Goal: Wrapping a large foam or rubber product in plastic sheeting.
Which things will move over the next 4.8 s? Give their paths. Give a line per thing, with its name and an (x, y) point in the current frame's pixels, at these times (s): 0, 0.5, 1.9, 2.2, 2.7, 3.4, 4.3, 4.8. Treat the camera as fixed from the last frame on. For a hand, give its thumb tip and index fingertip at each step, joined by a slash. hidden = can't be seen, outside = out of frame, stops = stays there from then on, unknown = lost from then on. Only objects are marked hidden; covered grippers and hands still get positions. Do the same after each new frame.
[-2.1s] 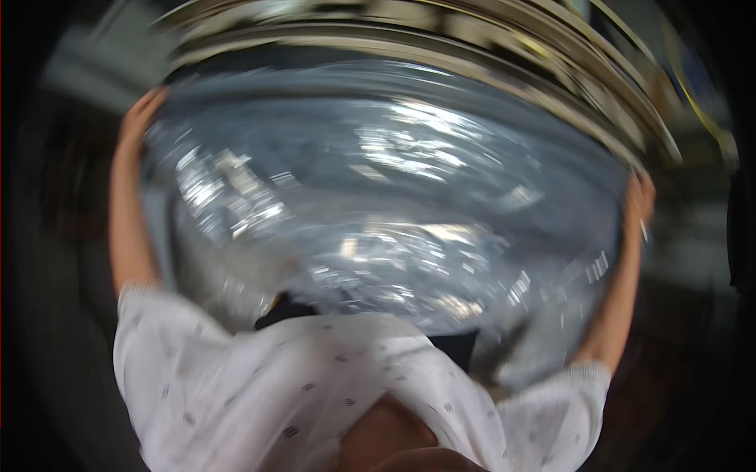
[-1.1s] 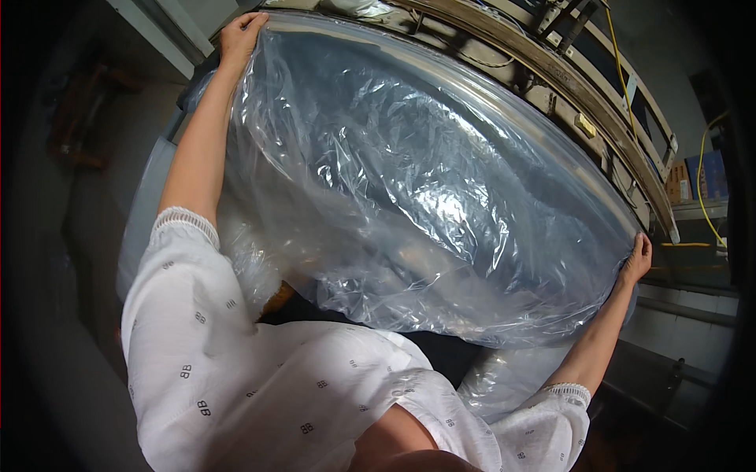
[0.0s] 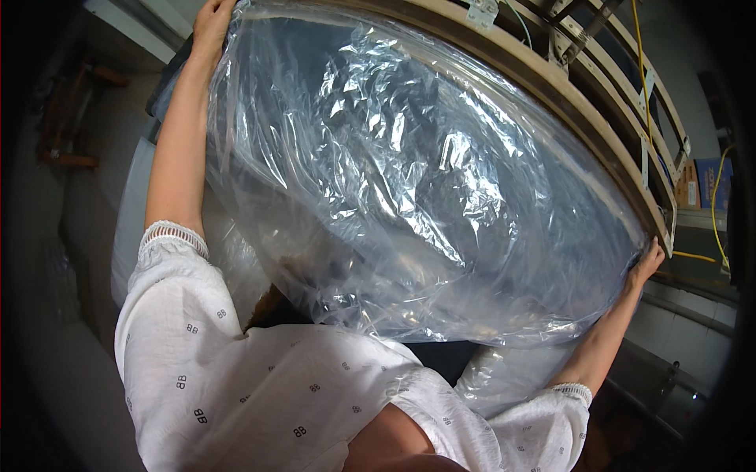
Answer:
large clear plastic bag: (413, 183) (394, 192) (388, 287) (386, 292) (385, 294) (392, 286) (436, 200) (436, 195)
left hand: outside (181, 36)/(194, 36) (278, 184)/(296, 190) (268, 174)/(287, 176) (245, 156)/(263, 167) (209, 190)/(217, 190) (379, 12)/(370, 8) (373, 15)/(347, 15)
right hand: (655, 238)/(652, 243) (645, 260)/(655, 259) (398, 310)/(388, 300) (405, 319)/(398, 310) (418, 311)/(432, 303) (558, 205)/(551, 192) (580, 139)/(583, 141) (584, 143)/(598, 160)

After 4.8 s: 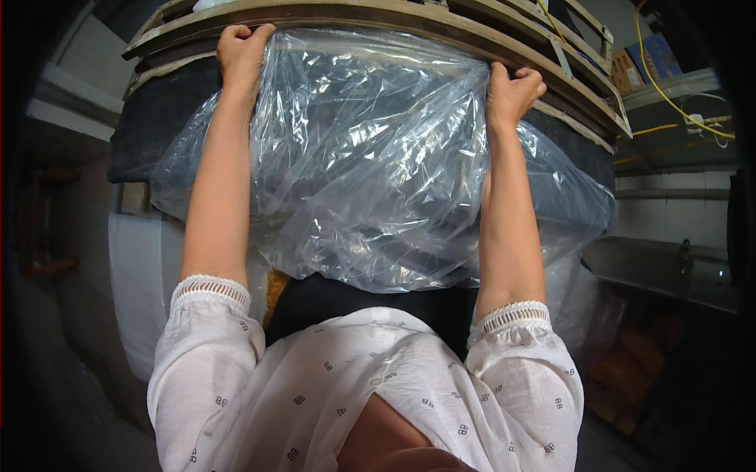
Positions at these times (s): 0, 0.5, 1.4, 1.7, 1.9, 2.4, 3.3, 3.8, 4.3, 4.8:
large clear plastic bag: (378, 159) (378, 159) (423, 232) (419, 238) (419, 233) (418, 235) (410, 232) (415, 235) (402, 254) (380, 259)
left hand: (273, 28)/(252, 37) (267, 28)/(265, 38) (292, 181)/(291, 180) (317, 174)/(325, 198) (319, 178)/(324, 210) (313, 180)/(317, 204) (295, 159)/(309, 177) (356, 193)/(352, 183) (346, 197)/(340, 197) (299, 161)/(304, 159)
right hand: (499, 65)/(519, 75) (520, 63)/(526, 78) (350, 212)/(336, 194) (387, 233)/(387, 232) (384, 220)/(382, 222) (392, 222)/(381, 228) (422, 229)/(407, 237) (427, 230)/(421, 229) (387, 184)/(394, 179) (312, 216)/(305, 176)

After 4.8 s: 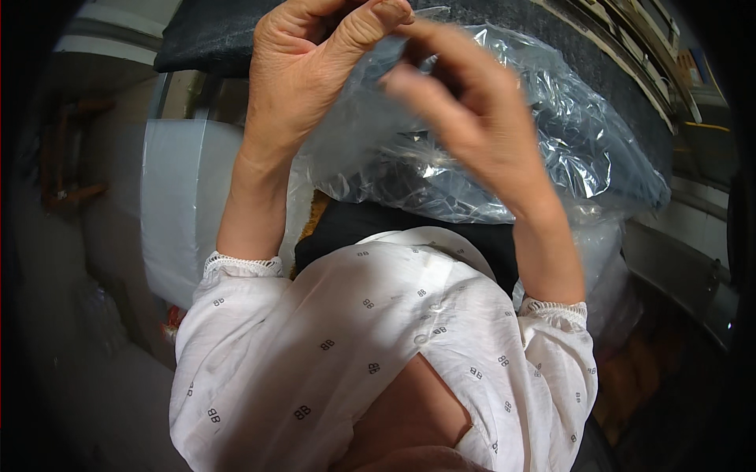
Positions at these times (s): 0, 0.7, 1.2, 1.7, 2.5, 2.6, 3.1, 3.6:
large clear plastic bag: (472, 136) (479, 132) (475, 123) (467, 149) (427, 130) (411, 133) (436, 141) (413, 98)
left hand: (403, 15)/(402, 22) (376, 83)/(363, 88) (327, 46)/(332, 46) (456, 110)/(445, 97) (527, 90)/(516, 83) (539, 99)/(531, 89) (261, 128)/(250, 102) (175, 63)/(186, 60)
right hand: (400, 83)/(397, 44) (667, 148)/(666, 169) (614, 105)/(617, 99) (642, 115)/(636, 105) (640, 100)/(652, 73) (571, 90)/(570, 55) (627, 122)/(621, 114) (664, 127)/(659, 117)

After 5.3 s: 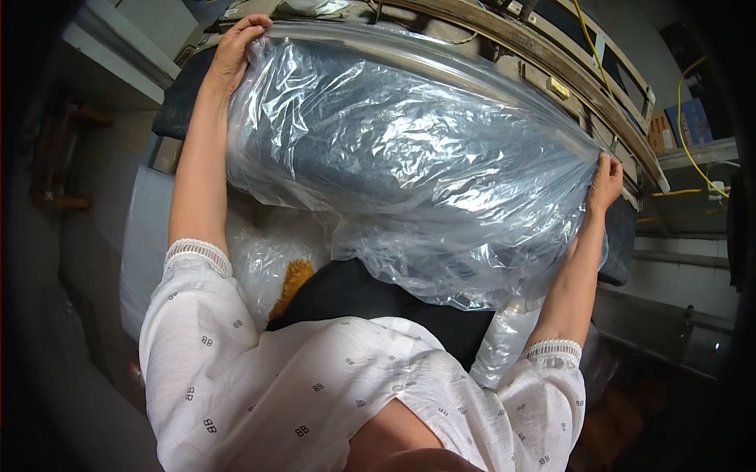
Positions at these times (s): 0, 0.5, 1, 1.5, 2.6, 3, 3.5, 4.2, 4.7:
large clear plastic bag: (419, 159) (417, 160) (415, 161) (405, 167) (426, 173) (429, 162) (432, 160) (413, 149) (393, 173)
left hand: (260, 29)/(269, 22) (242, 23)/(249, 16) (223, 28)/(233, 20) (208, 37)/(221, 36) (217, 29)/(224, 28) (286, 14)/(279, 14) (290, 14)/(268, 18) (238, 10)/(248, 19) (164, 104)/(180, 96)
right hand: (604, 154)/(603, 157) (604, 157)/(603, 159) (584, 150)/(587, 142) (602, 148)/(593, 149) (624, 162)/(622, 156) (591, 143)/(592, 145) (593, 142)/(606, 154) (603, 141)/(602, 149) (535, 176)/(528, 171)

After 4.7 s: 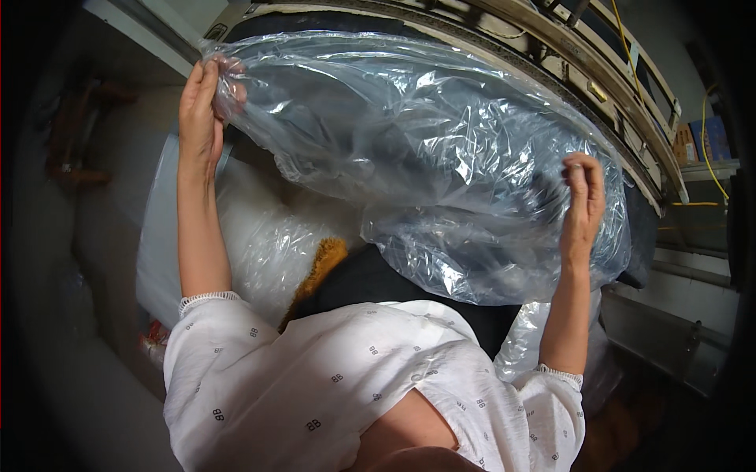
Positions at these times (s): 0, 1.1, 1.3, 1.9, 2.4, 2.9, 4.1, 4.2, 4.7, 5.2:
large clear plastic bag: (443, 153) (481, 210) (486, 208) (511, 221) (558, 244) (508, 189) (504, 171) (500, 169) (505, 189) (507, 214)
left hand: (212, 65)/(229, 60) (346, 148)/(352, 140) (342, 289)/(339, 278) (453, 116)/(478, 109) (564, 142)/(555, 137) (463, 48)/(463, 49) (432, 10)/(417, 17) (440, 11)/(416, 16) (383, 40)/(391, 44) (369, 124)/(383, 114)
right hand: (576, 168)/(569, 164) (451, 204)/(445, 204) (460, 213)/(455, 220) (472, 345)/(465, 340) (646, 342)/(646, 334) (633, 179)/(633, 177) (637, 149)/(637, 161) (638, 148)/(636, 159) (634, 210)/(629, 208) (623, 282)/(640, 281)

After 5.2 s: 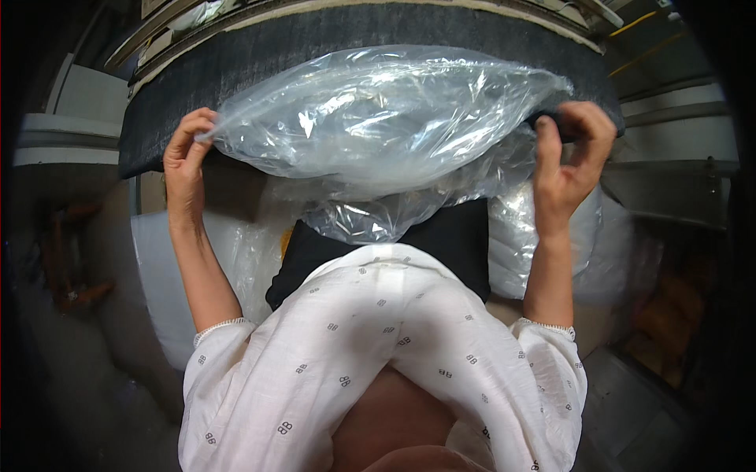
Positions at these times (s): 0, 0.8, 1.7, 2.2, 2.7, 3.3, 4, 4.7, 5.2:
large clear plastic bag: (378, 130) (406, 149) (405, 155) (350, 175) (341, 185) (376, 212) stops
small yellow block: outside outside outside outside outside outside outside (600, 29) (537, 2)
left hand: (205, 136)/(206, 124) (390, 108)/(391, 110) (406, 102)/(407, 98) (189, 229)/(184, 226) (148, 244)/(146, 236) (159, 106)/(160, 115) (160, 110)/(159, 119) (151, 119)/(152, 125) (158, 112)/(157, 117)
right hand: (544, 123)/(567, 109) (406, 178)/(402, 170) (435, 253)/(431, 248) (529, 170)/(530, 161) (488, 201)/(492, 196) outside outside (600, 38)/(601, 33) (540, 12)/(546, 11)

